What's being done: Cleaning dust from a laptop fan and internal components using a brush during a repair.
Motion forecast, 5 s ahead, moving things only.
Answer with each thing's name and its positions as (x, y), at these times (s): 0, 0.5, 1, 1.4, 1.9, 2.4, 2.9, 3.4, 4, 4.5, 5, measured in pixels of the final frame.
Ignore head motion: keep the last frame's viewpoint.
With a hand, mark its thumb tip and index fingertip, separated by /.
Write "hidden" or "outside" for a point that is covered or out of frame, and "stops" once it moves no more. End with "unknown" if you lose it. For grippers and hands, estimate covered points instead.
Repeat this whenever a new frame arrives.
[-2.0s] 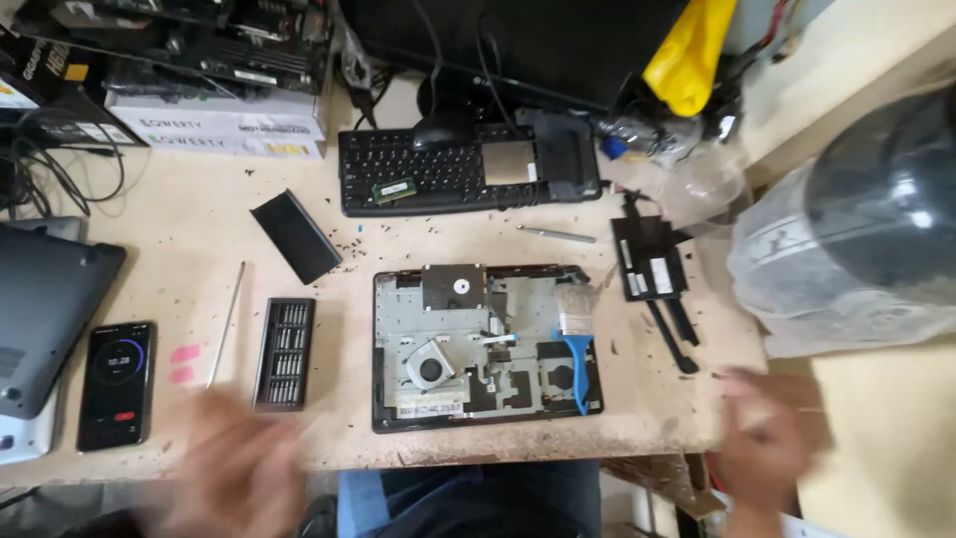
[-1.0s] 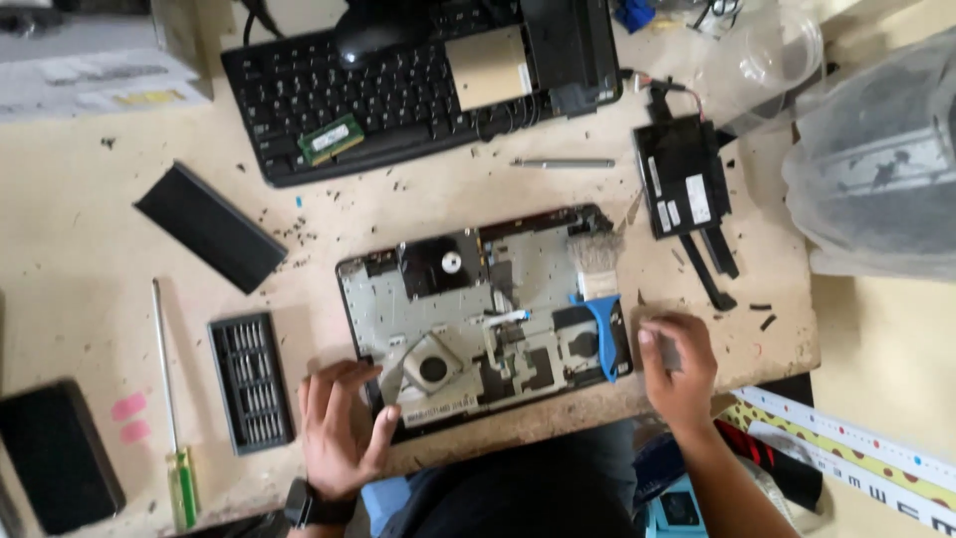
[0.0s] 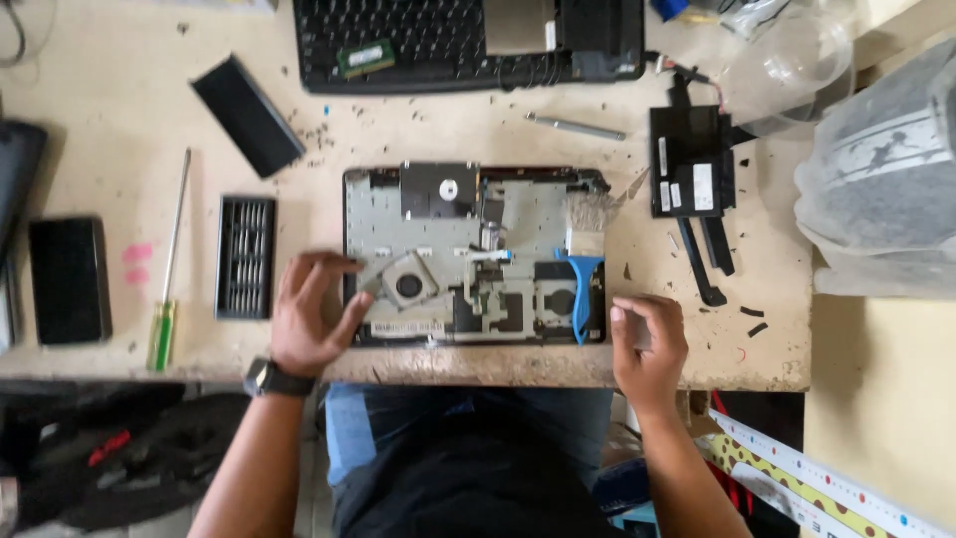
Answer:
blue-handled paintbrush: (584, 265) (584, 265) (584, 265) (584, 265) (584, 265) (584, 265) (583, 262) (626, 250) (551, 237) (608, 155) (579, 135)
left hand: (370, 291)/(361, 268) (374, 303)/(361, 268) (398, 242)/(389, 204) (435, 217)/(433, 149) (452, 220)/(450, 157) (484, 198)/(464, 195) (484, 198)/(478, 199) (475, 212)/(467, 195) (481, 215)/(465, 201) (457, 220)/(447, 175) (443, 209)/(432, 161)
right hand: (619, 307)/(616, 304) (607, 314)/(603, 310) (608, 322)/(610, 312) (611, 307)/(610, 305) (595, 287)/(598, 281) (550, 230)/(549, 217) (606, 298)/(573, 293) (622, 275)/(628, 270) (543, 256)/(550, 247) (598, 162)/(609, 150) (562, 127)/(566, 145)

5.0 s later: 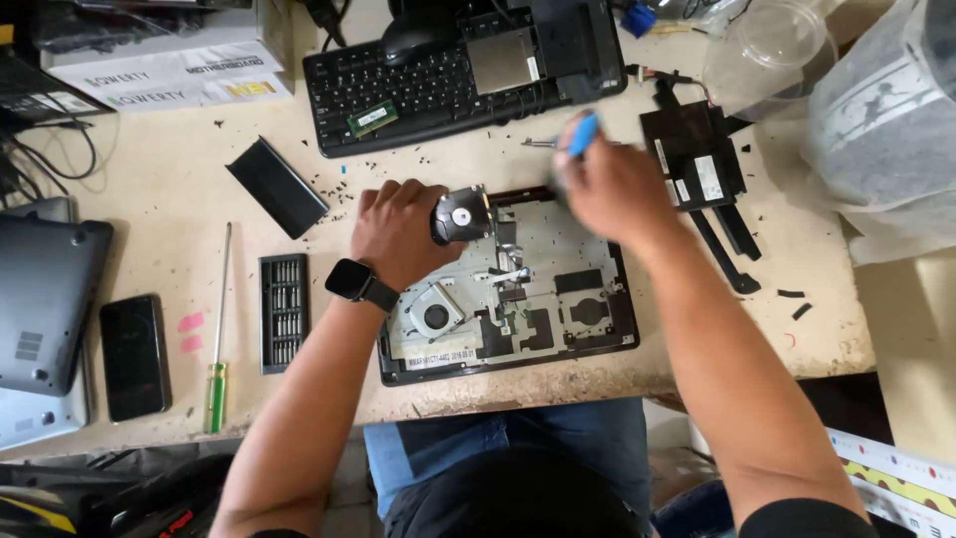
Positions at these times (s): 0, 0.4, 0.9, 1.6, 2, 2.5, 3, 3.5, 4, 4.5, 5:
blue-handled paintbrush: (575, 146) (711, 153) (687, 194) (394, 91) (293, 86) (321, 121) (272, 166) (247, 194) (272, 214) (278, 186) (357, 197)
black laptop hard drive: (459, 217) (397, 239) (407, 331) (399, 333) stops
left hand: (460, 238)/(444, 196) (412, 271)/(385, 220) (427, 366)/(406, 314) (416, 368)/(403, 306) (414, 366)/(400, 306) (413, 365)/(400, 307) (411, 365)/(396, 307) (405, 367)/(395, 308) (413, 367)/(398, 312) stops
right hand: (557, 140)/(565, 158) (708, 146)/(705, 146) (688, 196)/(689, 181) (468, 134)/(473, 136) (399, 139)/(406, 145) (410, 153)/(420, 165) (364, 177)/(370, 180) (343, 193)/(349, 189) (350, 202)/(341, 196) (388, 184)/(377, 175) (430, 209)/(435, 207)

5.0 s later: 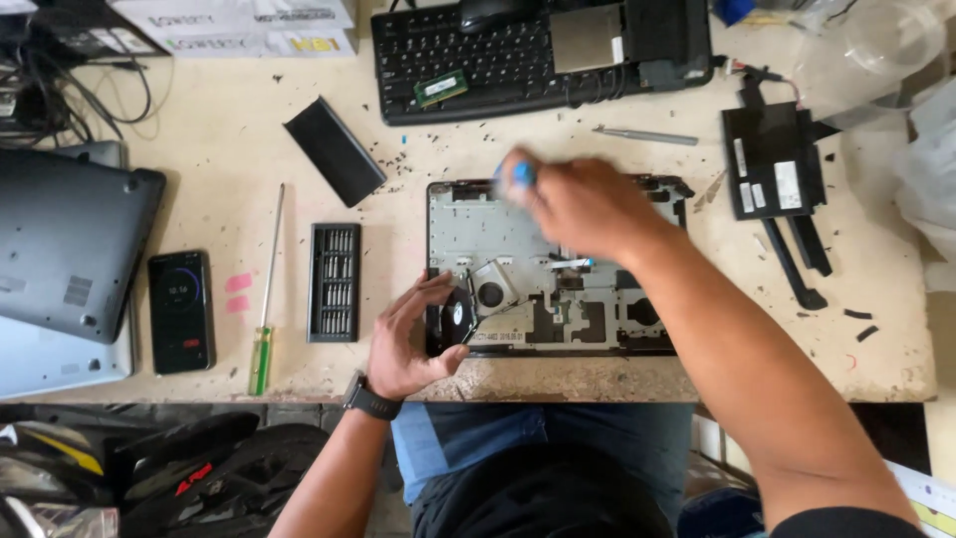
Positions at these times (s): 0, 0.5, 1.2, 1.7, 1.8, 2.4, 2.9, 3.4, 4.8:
blue-handled paintbrush: (517, 179) (544, 152) (516, 135) (520, 147) (494, 175) (595, 88) (674, 197) (748, 218) (567, 336)
black laptop hard drive: (454, 315) (465, 315) (460, 314) (452, 311) (454, 311) (463, 308) (479, 314) (477, 310) (464, 306)
left hand: (473, 353)/(453, 296) (473, 350)/(454, 298) (473, 353)/(453, 298) (469, 349)/(453, 299) (470, 351)/(453, 299) (466, 350)/(453, 298) (466, 350)/(454, 299) (450, 348)/(443, 299) (442, 347)/(440, 289)
right hand: (511, 192)/(512, 190) (547, 170)/(545, 167) (519, 150)/(514, 148) (523, 162)/(503, 152) (505, 190)/(492, 193) (600, 94)/(590, 96) (678, 210)/(675, 198) (747, 228)/(750, 223) (582, 349)/(570, 348)

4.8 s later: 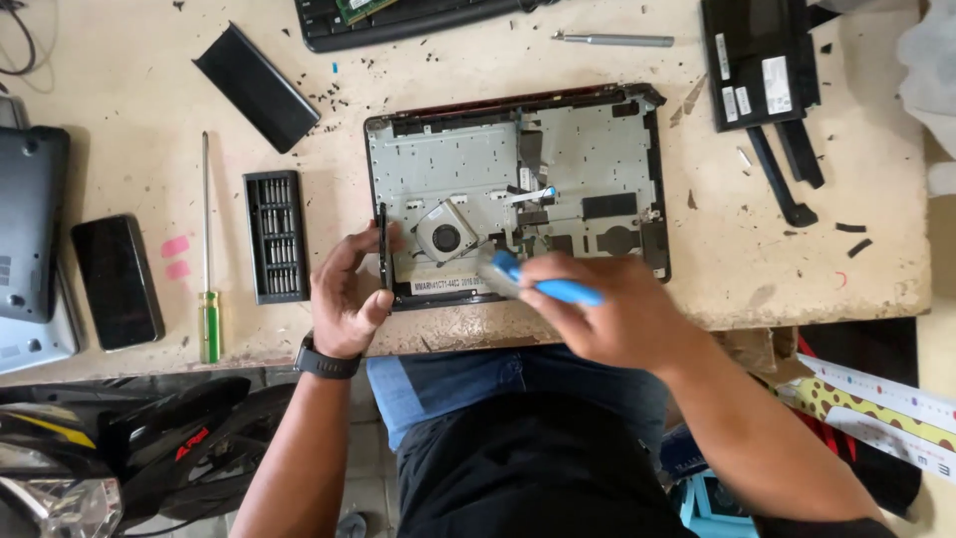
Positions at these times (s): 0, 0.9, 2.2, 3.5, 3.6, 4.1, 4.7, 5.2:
blue-handled paintbrush: (523, 276) (418, 137) (779, 180) (747, 195) (648, 200) (447, 106) (369, 141) (352, 111)
black laptop hard drive: (384, 250) (312, 247) (515, 167) (614, 215) stops
silver and black laptop cooling fan: (444, 235) (444, 235) hidden (398, 188) (328, 175) (301, 225) (273, 216) (262, 219)
left hand: (390, 299)/(390, 235) (307, 288)/(326, 225) (531, 199)/(490, 145) (415, 220)/(378, 175) (340, 206)/(338, 177) (275, 244)/(291, 201) (239, 235)/(297, 206) (221, 237)/(287, 208)
right hand: (540, 289)/(527, 289) (416, 149)/(422, 148) (792, 199)/(817, 157) (756, 214)/(766, 197) (639, 208)/(646, 185) (437, 108)/(440, 105) (384, 155)/(373, 163) (359, 122)/(359, 121)

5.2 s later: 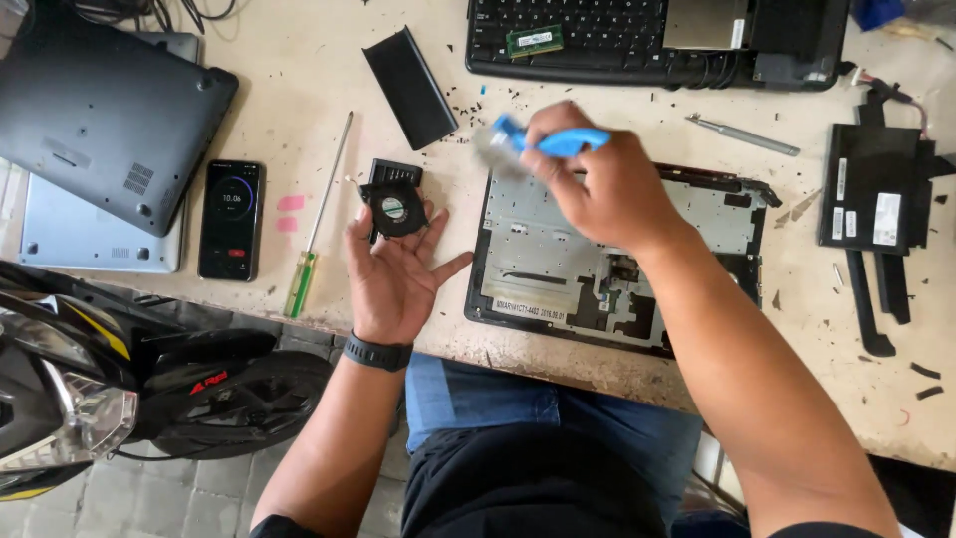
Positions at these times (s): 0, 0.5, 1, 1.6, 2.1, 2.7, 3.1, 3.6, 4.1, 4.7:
blue-handled paintbrush: (529, 143) (716, 219) (713, 268) (647, 265) (724, 267) (689, 269) (787, 322) (689, 267) (798, 281) (707, 340)
silver and black laptop cooling fan: (394, 206) (460, 218) (528, 191) (549, 209) (571, 218) (582, 211) (582, 224) (601, 237) (582, 246) (612, 237)
left hand: (361, 213)/(419, 203) (454, 228)/(466, 197) (497, 196)/(545, 162) (541, 207)/(574, 196) (548, 207)/(588, 215) (565, 205)/(592, 207) (597, 256)/(581, 180) (603, 268)/(598, 193) (586, 264)/(581, 206) (600, 249)/(610, 193)
right hand: (531, 155)/(531, 153) (705, 231)/(713, 215) (699, 271)/(713, 258) (649, 290)/(649, 278) (644, 303)/(647, 301) (688, 288)/(689, 275) (788, 340)/(800, 322) (695, 293)/(689, 291) (785, 290)/(795, 278) (690, 367)/(690, 370)

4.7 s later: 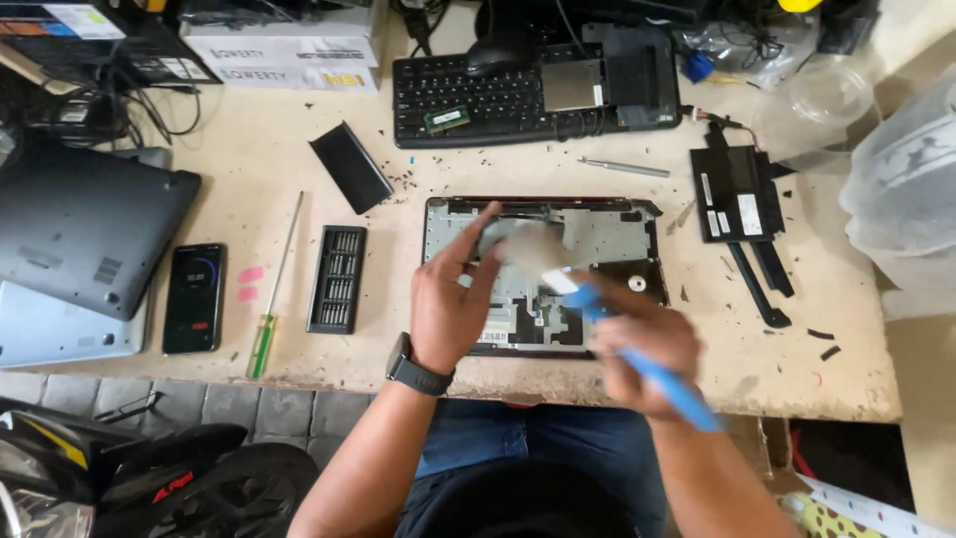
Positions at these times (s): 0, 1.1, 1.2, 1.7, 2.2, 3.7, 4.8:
blue-handled paintbrush: (595, 309) (602, 258) (645, 252) (699, 277) (767, 317) (647, 283) (665, 275)
silver and black laptop cooling fan: (503, 239) (524, 236) (522, 241) (511, 237) (521, 243) (527, 258) (526, 264)
left hand: (497, 250)/(494, 205) (514, 260)/(511, 215) (511, 259)/(505, 216) (498, 260)/(486, 226) (513, 279)/(494, 219) (513, 274)/(514, 221) (510, 281)/(509, 233)
right hand: (589, 336)/(585, 336) (610, 278)/(606, 263) (640, 262)/(643, 255) (699, 295)/(711, 282) (769, 331)/(787, 320) (640, 292)/(651, 287) (674, 285)/(681, 276)

